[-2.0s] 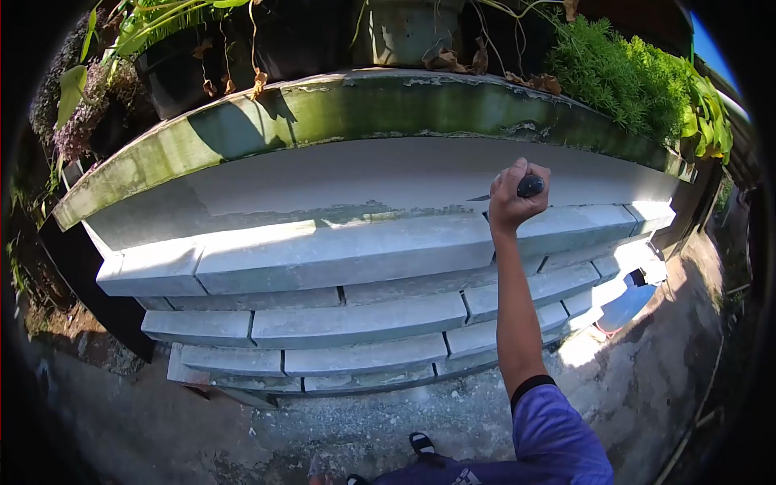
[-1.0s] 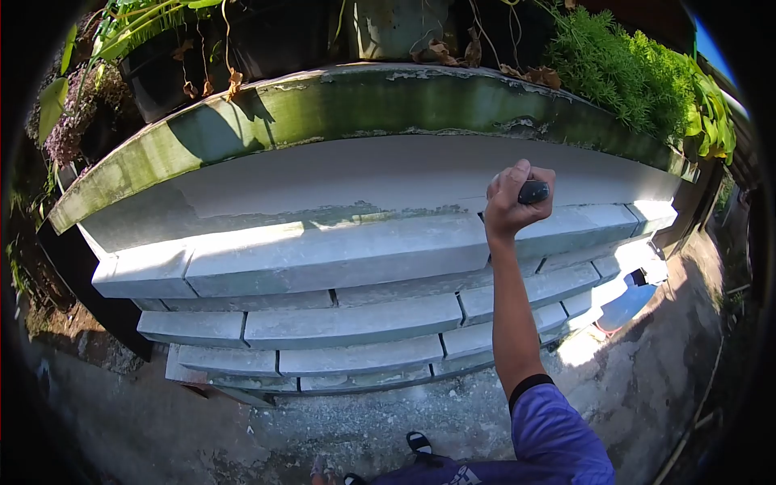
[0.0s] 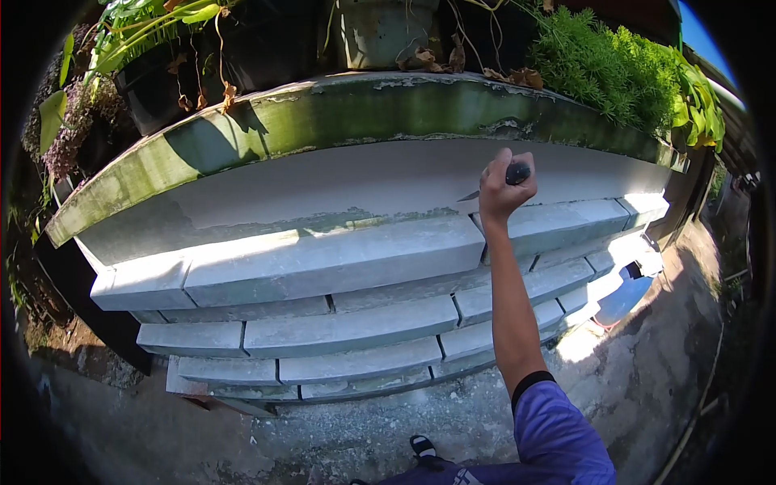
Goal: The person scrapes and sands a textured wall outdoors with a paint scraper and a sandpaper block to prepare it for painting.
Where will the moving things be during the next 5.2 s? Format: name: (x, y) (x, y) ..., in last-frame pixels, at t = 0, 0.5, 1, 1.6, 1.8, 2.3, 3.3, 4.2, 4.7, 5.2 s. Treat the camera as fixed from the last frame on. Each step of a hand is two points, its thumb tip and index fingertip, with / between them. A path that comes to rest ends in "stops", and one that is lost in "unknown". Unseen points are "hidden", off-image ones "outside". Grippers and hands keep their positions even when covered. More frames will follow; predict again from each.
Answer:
paint scraper with black and yellow handle: (502, 181) (497, 179) (498, 185) (508, 182) (503, 177) (462, 184) (501, 195) (521, 190) (510, 182) (494, 184)
folded reddish sandpaper: (317, 466) (310, 451) (315, 328) (408, 239) stops
left hand: (329, 483)/(321, 475) (320, 454)/(306, 440) (340, 342)/(322, 310) (430, 254)/(427, 228) stops
right hand: (508, 148)/(508, 170) (496, 151)/(497, 171) (488, 164)/(491, 178) (541, 155)/(521, 174) (537, 152)/(517, 173) (479, 150)/(466, 176) (553, 184)/(524, 198) (559, 175)/(533, 193) (537, 160)/(518, 182) (513, 158)/(500, 183)

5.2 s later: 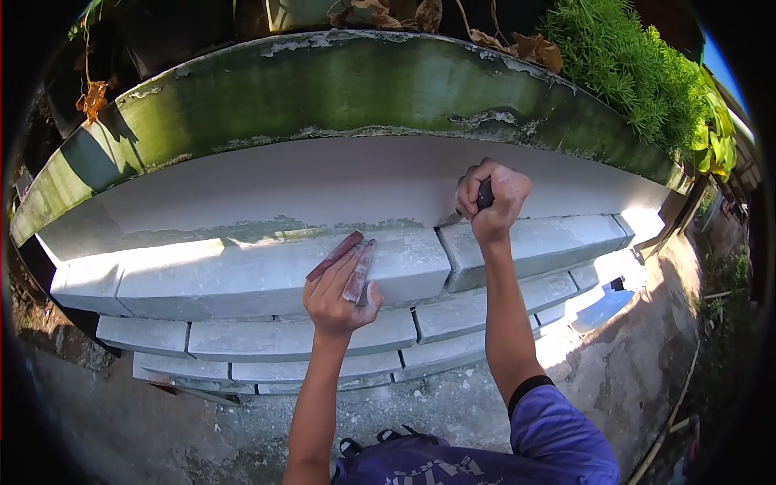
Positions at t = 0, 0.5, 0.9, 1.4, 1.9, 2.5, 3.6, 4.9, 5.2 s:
paint scraper with black and yellow handle: (469, 205) (493, 215) (479, 210) (491, 213) (475, 225) (469, 227) (478, 214) (504, 201) (510, 212)
right hand: (503, 171)/(478, 202) (532, 182)/(497, 210) (518, 181)/(488, 208) (561, 182)/(510, 209) (541, 205)/(491, 228) (520, 208)/(484, 229) (515, 195)/(485, 217) (540, 170)/(503, 199) (549, 192)/(512, 218)

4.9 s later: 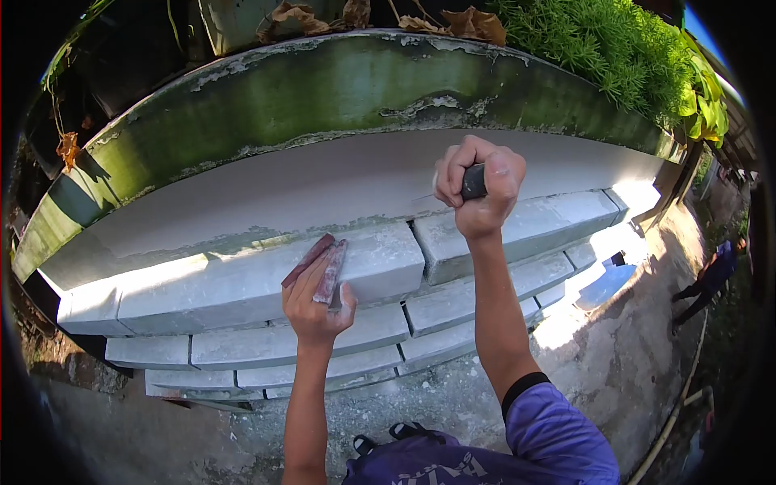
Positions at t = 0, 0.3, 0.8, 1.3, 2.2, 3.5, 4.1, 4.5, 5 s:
paint scraper with black and yellow handle: (453, 190) (461, 201) (447, 201) (432, 200) (432, 211) (490, 199) (512, 267) (542, 302) (427, 345)
folded reddish sandpaper: (318, 267) (319, 267) (318, 268) (319, 267) (319, 267) (320, 266) (321, 271) (355, 364) outside
left hand: (345, 287)/(332, 261) (341, 287)/(333, 263) (341, 285)/(330, 259) (340, 284)/(331, 260) (341, 279)/(331, 255) (340, 278)/(333, 255) (359, 288)/(331, 249) (385, 377)/(364, 344) outside
right hand: (488, 153)/(457, 188) (498, 175)/(468, 207) (479, 174)/(451, 200) (452, 169)/(435, 202) (447, 188)/(424, 212) (540, 189)/(497, 208) (544, 301)/(538, 281) (529, 280)/(535, 242) (394, 310)/(388, 241)

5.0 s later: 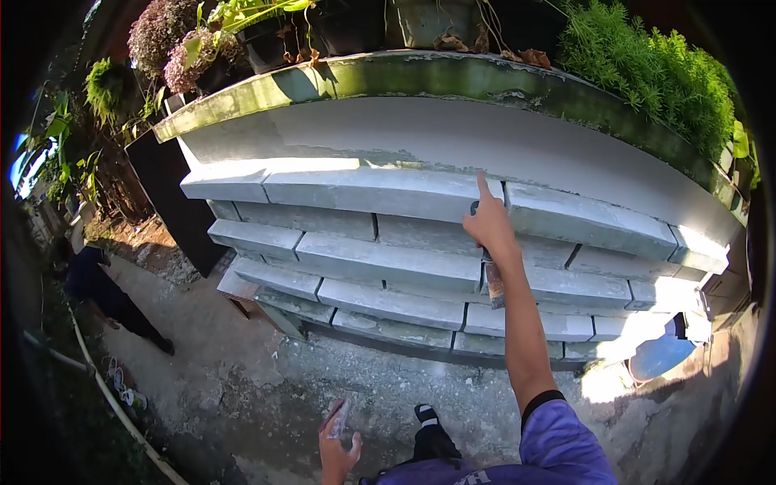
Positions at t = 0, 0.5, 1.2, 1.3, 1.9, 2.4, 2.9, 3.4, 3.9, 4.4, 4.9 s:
paint scraper with black and yellow handle: (489, 257) (493, 336) (496, 444) (507, 408) (559, 235) (498, 198) (502, 320) (473, 405) (527, 356) (588, 226) (522, 169)
folded reddish sandpaper: (337, 418) (297, 466) (364, 383) (380, 364) (409, 328) (368, 326) (364, 339) (412, 389) (431, 383) (417, 387) (384, 392)
left hand: (358, 434)/(347, 407) (316, 480)/(303, 459) (381, 402)/(376, 375) (395, 385)/(391, 358) (421, 347)/(418, 321) (379, 346)/(377, 319) (369, 360)/(365, 348) (396, 396)/(405, 388) (427, 393)/(423, 385) (416, 395)/(418, 392) (387, 400)/(388, 392)
right hand: (475, 217)/(483, 177) (484, 299)/(494, 277) (493, 432)/(501, 427) (503, 401)/(510, 399) (593, 254)/(602, 256) (492, 241)/(495, 239) (518, 345)/(513, 358) (488, 419)/(479, 414) (548, 367)/(532, 365) (598, 240)/(600, 229) (531, 178)/(534, 168)

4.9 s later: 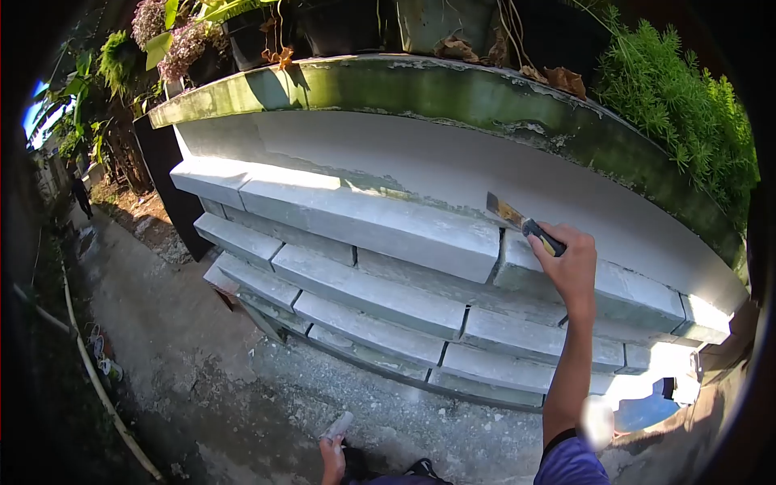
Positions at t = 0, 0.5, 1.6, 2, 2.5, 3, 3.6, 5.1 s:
paint scraper with black and yellow handle: (526, 224) (437, 187) (437, 196) (423, 197) (438, 199) (424, 199) (416, 196) (429, 229)
folded reddish sandpaper: (338, 427) (286, 393) (294, 373) (279, 367) (283, 368) (284, 367) (283, 365) (255, 358)
left hand: (339, 436)/(342, 427) (285, 402)/(287, 393) (286, 375)/(290, 371) (277, 372)/(281, 365) (281, 372)/(286, 366) (281, 367)/(286, 364) (275, 371)/(280, 368) (257, 365)/(254, 362)
right hand: (535, 238)/(541, 225) (444, 199)/(459, 189) (433, 205)/(450, 201) (427, 208)/(442, 203) (438, 207)/(455, 204) (427, 208)/(444, 206) (419, 208)/(435, 203) (427, 241)/(444, 237)

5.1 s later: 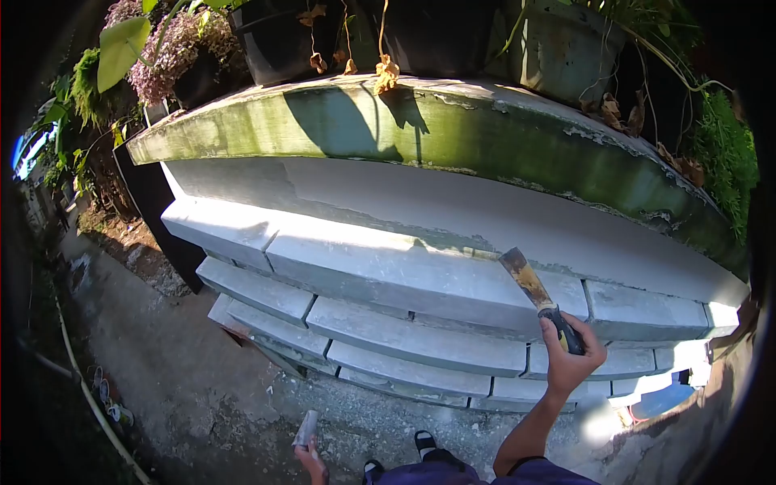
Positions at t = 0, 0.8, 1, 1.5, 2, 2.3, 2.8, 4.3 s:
paint scraper with black and yellow handle: (546, 308) (589, 402) (595, 423) (597, 483) (568, 466) (525, 477) outside (211, 286)
folded reddish sandpaper: (306, 429) (378, 271) (464, 277) (573, 386) outside outside outside hidden
left hand: (311, 437)/(305, 433) (419, 285)/(386, 258) (509, 292)/(471, 263) (563, 403)/(595, 385) outside outside outside (227, 407)/(228, 396)
right hand: (545, 322)/(563, 316) (584, 414)/(597, 411) (589, 434)/(602, 430) outside (572, 472)/(558, 474) (526, 484)/outside outside (189, 306)/(198, 302)

